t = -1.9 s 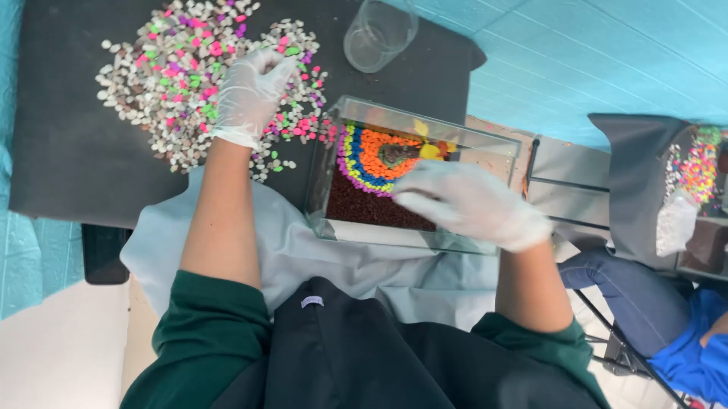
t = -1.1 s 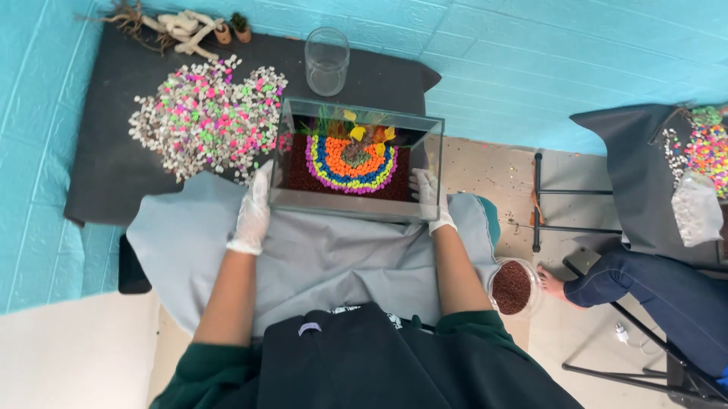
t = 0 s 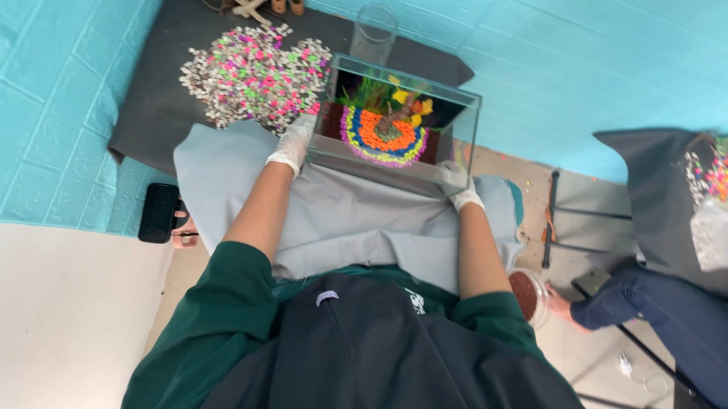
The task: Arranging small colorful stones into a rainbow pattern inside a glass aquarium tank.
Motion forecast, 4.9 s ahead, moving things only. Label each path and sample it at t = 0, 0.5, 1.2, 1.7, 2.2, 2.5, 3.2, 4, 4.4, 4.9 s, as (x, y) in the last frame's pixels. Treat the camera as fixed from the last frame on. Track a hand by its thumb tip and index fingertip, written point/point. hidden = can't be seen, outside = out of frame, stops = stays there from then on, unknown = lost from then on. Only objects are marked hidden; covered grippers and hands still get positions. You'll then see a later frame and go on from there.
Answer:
left hand: (310, 148)/(315, 116) (266, 114)/(268, 110) (256, 113)/(256, 111) (255, 117)/(252, 114) (250, 106)/(249, 98) (268, 133)/(269, 127) (269, 133)/(268, 131) (364, 153)/(368, 155) (357, 165)/(357, 165) (357, 167)/(358, 167)
right hand: (431, 166)/(432, 164) (430, 173)/(431, 169) (487, 107)/(482, 105) (445, 80)/(443, 70) (429, 73)/(425, 67) (430, 74)/(425, 71) (433, 73)/(428, 74) (440, 70)/(432, 75) stops

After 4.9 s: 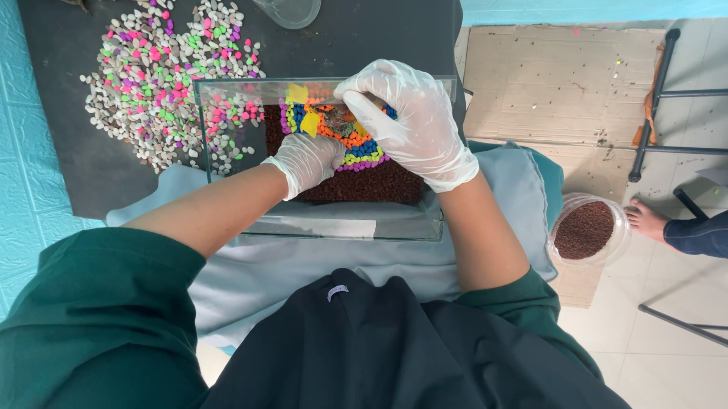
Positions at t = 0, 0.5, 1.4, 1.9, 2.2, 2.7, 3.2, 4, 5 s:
left hand: (328, 168)/(329, 169) (327, 168)/(326, 167) (319, 163)/(318, 165) (318, 157)/(321, 162) (320, 158)/(323, 162) (320, 156)/(325, 160) (317, 155)/(321, 161) (322, 156)/(325, 159) (341, 168)/(319, 158)

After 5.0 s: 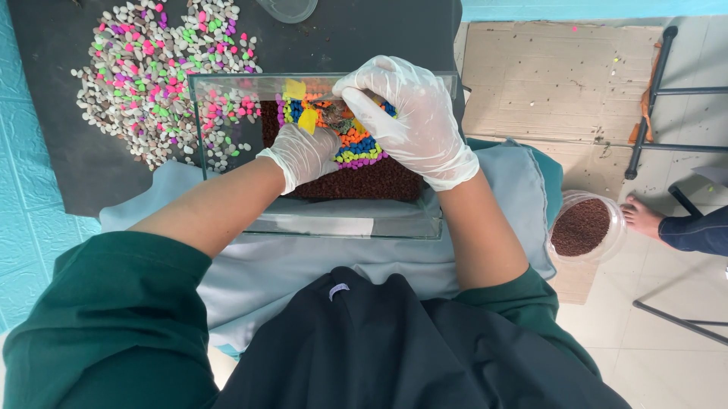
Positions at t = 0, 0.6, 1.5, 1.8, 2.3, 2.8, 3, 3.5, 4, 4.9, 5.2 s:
small purple pebble: hidden hidden hidden hidden hidden hidden hidden (254, 163) (268, 170) hidden hidden
left hand: (339, 165)/(317, 154) (346, 178)/(352, 170) (343, 367)/(355, 342) (94, 180)/(89, 160) (182, 76)/(183, 73) (171, 100)/(181, 85) (164, 99)/(173, 106) (225, 162)/(207, 165) (217, 164)/(204, 177) (211, 96)/(199, 102) (209, 97)/(199, 102)
right hand: (351, 88)/(340, 95) (350, 86)/(339, 97) (430, 85)/(414, 68) (339, 198)/(336, 187) (332, 189)/(333, 184) (334, 186)/(335, 181) (342, 186)/(341, 180) (284, 147)/(272, 136) (307, 167)/(304, 154) (405, 142)/(409, 146) (425, 131)/(416, 140)

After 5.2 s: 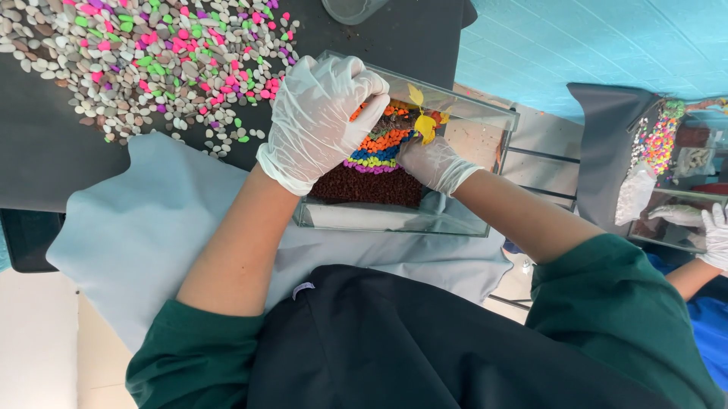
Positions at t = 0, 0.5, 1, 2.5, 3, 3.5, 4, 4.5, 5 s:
left hand: (379, 87)/(373, 90) (376, 85)/(368, 93) (375, 85)/(367, 93) (395, 92)/(403, 61) (390, 107)/(376, 63) (359, 91)/(348, 47) (357, 88)/(336, 46) (361, 94)/(338, 39) (369, 108)/(324, 13)
right hand: (428, 151)/(418, 157) (426, 149)/(412, 152) (410, 152)/(412, 154) (438, 181)/(433, 181) (451, 188)/(453, 209) (457, 194)/(456, 216) (457, 197)/(462, 222) (434, 181)/(430, 172) (435, 178)/(434, 171)

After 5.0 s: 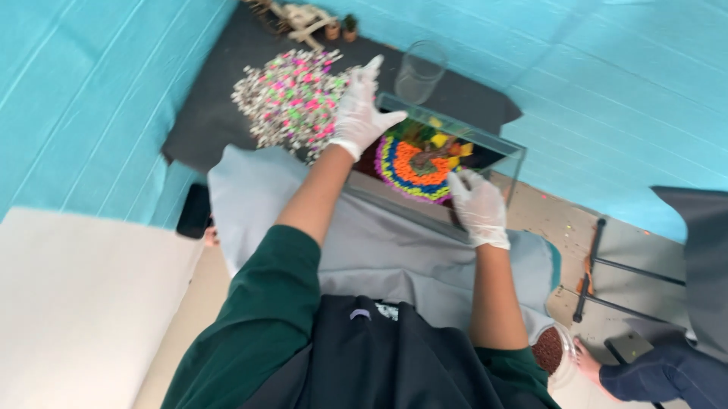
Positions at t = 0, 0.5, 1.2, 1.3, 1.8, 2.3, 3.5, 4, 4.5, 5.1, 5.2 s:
left hand: (403, 119)/(377, 56) (356, 139)/(351, 130) (346, 165)/(347, 154) (343, 161)/(343, 146) (338, 159)/(339, 158) (339, 154)/(343, 137) (329, 129)/(333, 132) (331, 127)/(328, 135) (331, 121)/(323, 119) stops
right hand: (449, 175)/(453, 175) (444, 176)/(451, 179) (451, 178)/(456, 179) (459, 174)/(462, 174) (493, 172)/(480, 169) (486, 170)/(475, 169) (481, 171)/(477, 169) (483, 174)/(476, 184) (467, 175)/(470, 174) stops

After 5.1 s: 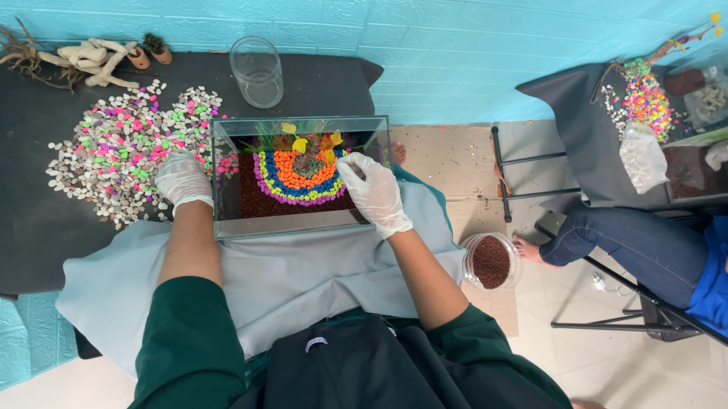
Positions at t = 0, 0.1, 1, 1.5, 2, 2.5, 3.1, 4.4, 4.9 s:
left hand: (188, 166)/(177, 162) (191, 165)/(175, 161) (169, 117)/(166, 105) (160, 135)/(151, 128) (192, 167)/(196, 168) (185, 164)/(186, 165) (188, 158)/(188, 161) (196, 132)/(194, 124) (198, 134)/(196, 127)
right hand: (339, 168)/(339, 167) (338, 167)/(340, 165) (314, 170)/(312, 163) (181, 216)/(191, 227) (174, 273)/(188, 265) (172, 268)/(187, 262) (165, 245)/(170, 243) (212, 137)/(207, 136) (213, 137)/(207, 137)

